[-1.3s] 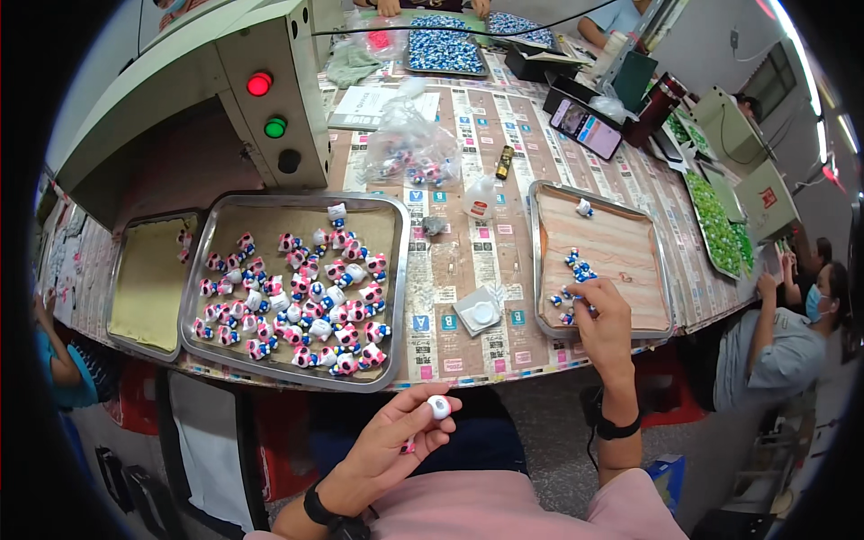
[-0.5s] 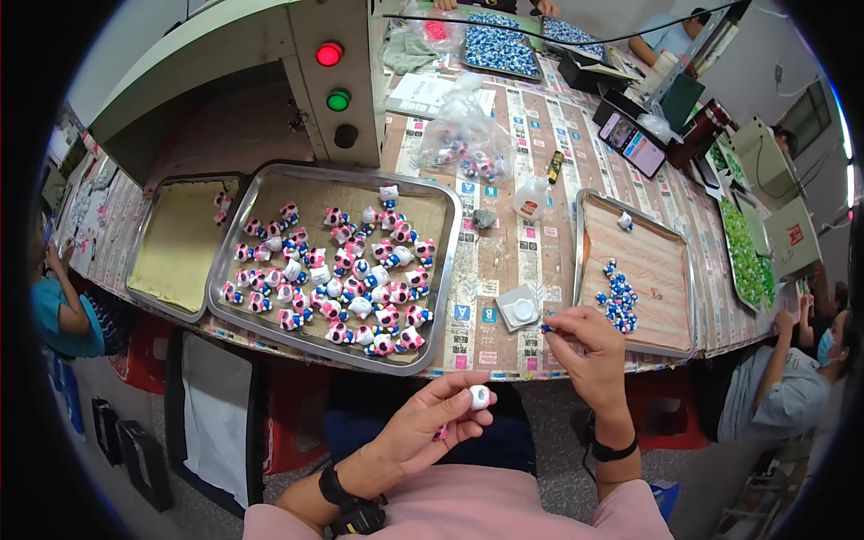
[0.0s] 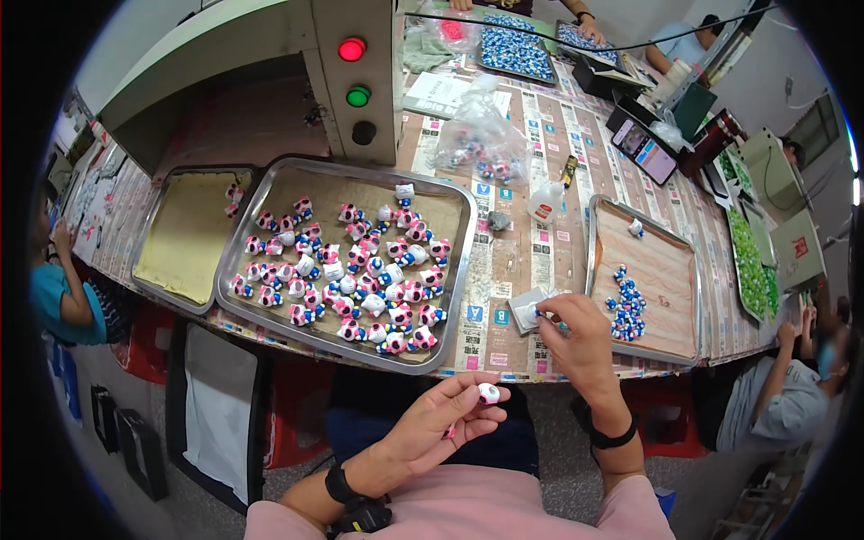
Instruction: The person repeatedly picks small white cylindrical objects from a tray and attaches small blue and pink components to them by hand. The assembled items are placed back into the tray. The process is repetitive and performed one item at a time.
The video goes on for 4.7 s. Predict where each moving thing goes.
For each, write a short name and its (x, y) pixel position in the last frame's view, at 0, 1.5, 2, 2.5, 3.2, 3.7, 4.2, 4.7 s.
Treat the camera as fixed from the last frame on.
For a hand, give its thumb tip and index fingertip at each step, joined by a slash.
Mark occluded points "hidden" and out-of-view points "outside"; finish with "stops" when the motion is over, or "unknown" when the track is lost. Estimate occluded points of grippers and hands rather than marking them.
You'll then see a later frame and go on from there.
white and pink toy head: (487, 394) (356, 327) hidden hidden hidden hidden hidden hidden
white and pink toy head: (451, 432) (314, 361) (277, 358) (476, 397) (484, 385) (479, 386) (496, 384) (499, 398)
small blue toy body: (545, 316) (374, 332) hidden hidden hidden hidden hidden hidden
small blue toy body: hidden hidden hidden (611, 302) (558, 329) (537, 309) (515, 386) (510, 401)
left hand: (475, 394)/(495, 373) (359, 345)/(359, 320) (311, 341)/(303, 317) (471, 391)/(486, 385) (474, 389)/(490, 369) (470, 390)/(487, 371) (486, 390)/(498, 367) (493, 405)/(502, 384)
right hand: (545, 322)/(546, 309) (519, 408)/(524, 387) (612, 344)/(615, 331) (613, 312)/(610, 299) (563, 337)/(560, 319) (545, 316)/(543, 306) (524, 392)/(522, 372) (515, 407)/(514, 391)

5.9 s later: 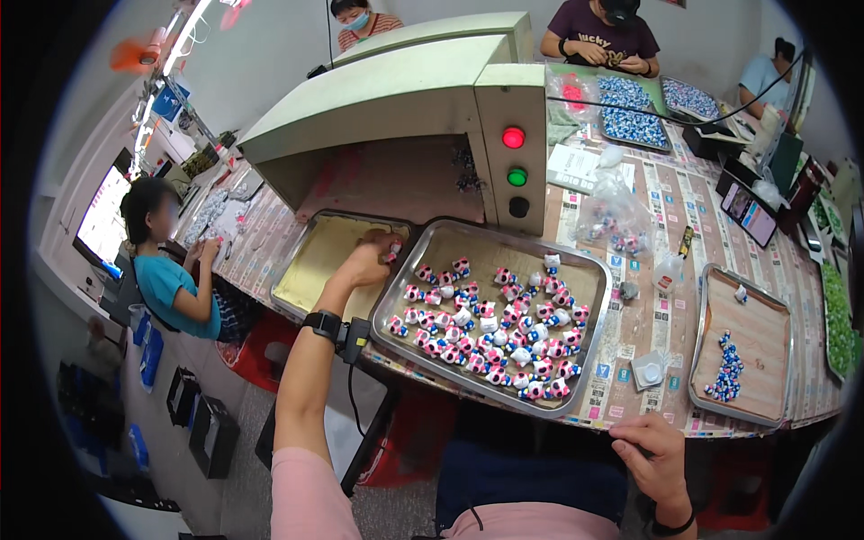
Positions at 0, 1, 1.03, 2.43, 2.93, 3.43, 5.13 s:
white and pink toy head: hidden (564, 417) (581, 427) (605, 431) (609, 425) (613, 426) hidden
white and pink toy head: hidden (549, 433) (565, 442) hidden hidden hidden (548, 434)
white and pink toy head: hidden (533, 446) (548, 454) (569, 463) (570, 459) (575, 460) (538, 458)
small blue toy body: hidden hidden hidden (662, 380) (657, 377) (626, 426) hidden
left hand: (386, 261)/(397, 234) (535, 394)/(563, 392) (559, 410)/(586, 409) (597, 431)/(612, 417) (599, 426)/(615, 412) (604, 429)/(616, 413) (553, 436)/(562, 424)
right hand: (615, 446)/(617, 433) (730, 393)/(733, 382) (727, 391)/(730, 379) (664, 387)/(667, 374) (660, 385)/(662, 372) (631, 436)/(633, 418) (726, 402)/(730, 390)

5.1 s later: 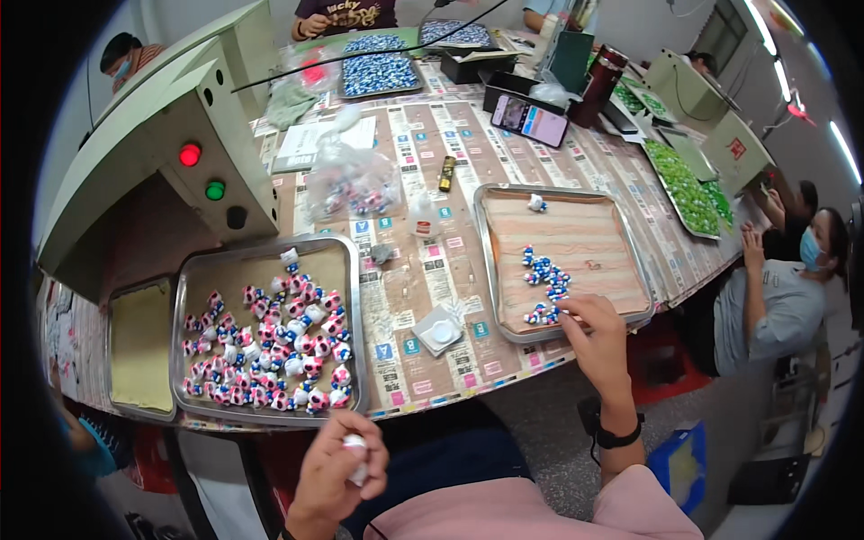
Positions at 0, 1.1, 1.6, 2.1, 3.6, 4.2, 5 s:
white and pink toy head: (354, 444) (423, 423) (427, 422) (429, 409) (430, 432) (284, 379) hidden
white and pink toy head: (358, 472) (398, 430) (405, 430) (403, 424) (398, 444) (404, 435) (412, 424)
small blue toy body: (556, 309) (473, 337) (453, 328) (445, 398) (446, 430) hidden hidden
left hand: (360, 445)/(364, 429) (415, 427)/(426, 405) (416, 428)/(432, 405) (416, 416)/(428, 395) (439, 447)/(434, 416) (291, 384)/(284, 363) (398, 425)/(416, 405)
right hand: (564, 321)/(561, 309) (480, 346)/(471, 329) (460, 330)/(457, 321) (456, 402)/(448, 385) (453, 440)/(446, 425) (489, 400)/(487, 388) (532, 309)/(531, 298)

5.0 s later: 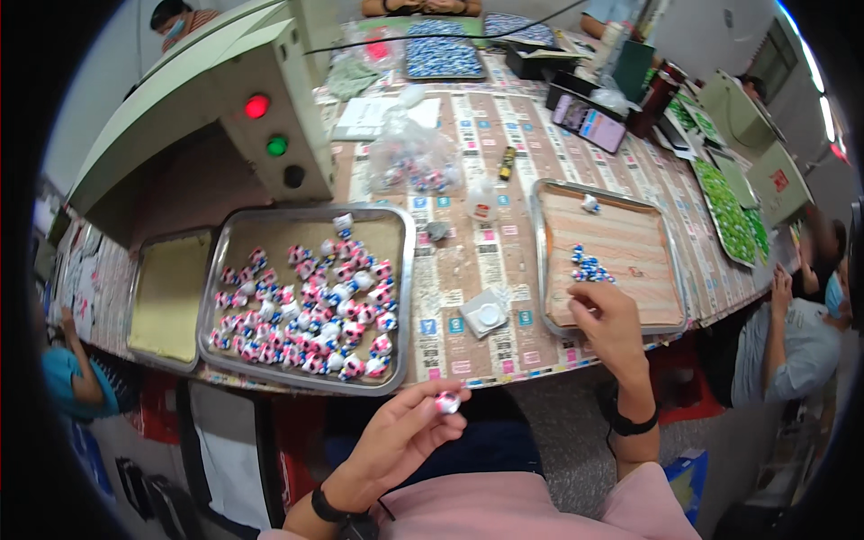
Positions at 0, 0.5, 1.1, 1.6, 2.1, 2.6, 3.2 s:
white and pink toy head: (447, 402) (443, 401) (445, 402) (450, 396) (462, 391) (466, 405) (436, 431)
small blue toy body: hidden (531, 326) (496, 313) (498, 318) (476, 390) (479, 406) (452, 430)
left hand: (434, 402)/(453, 384) (431, 407)/(447, 385) (434, 405)/(453, 381) (443, 402)/(455, 377) (459, 402)/(462, 377) (468, 415)/(467, 391) (443, 441)/(445, 416)
right hand: (577, 304)/(576, 294) (529, 337)/(523, 316) (504, 317)/(499, 305) (508, 322)/(502, 310) (485, 400)/(481, 382) (485, 412)/(480, 400) (458, 438)/(453, 423)

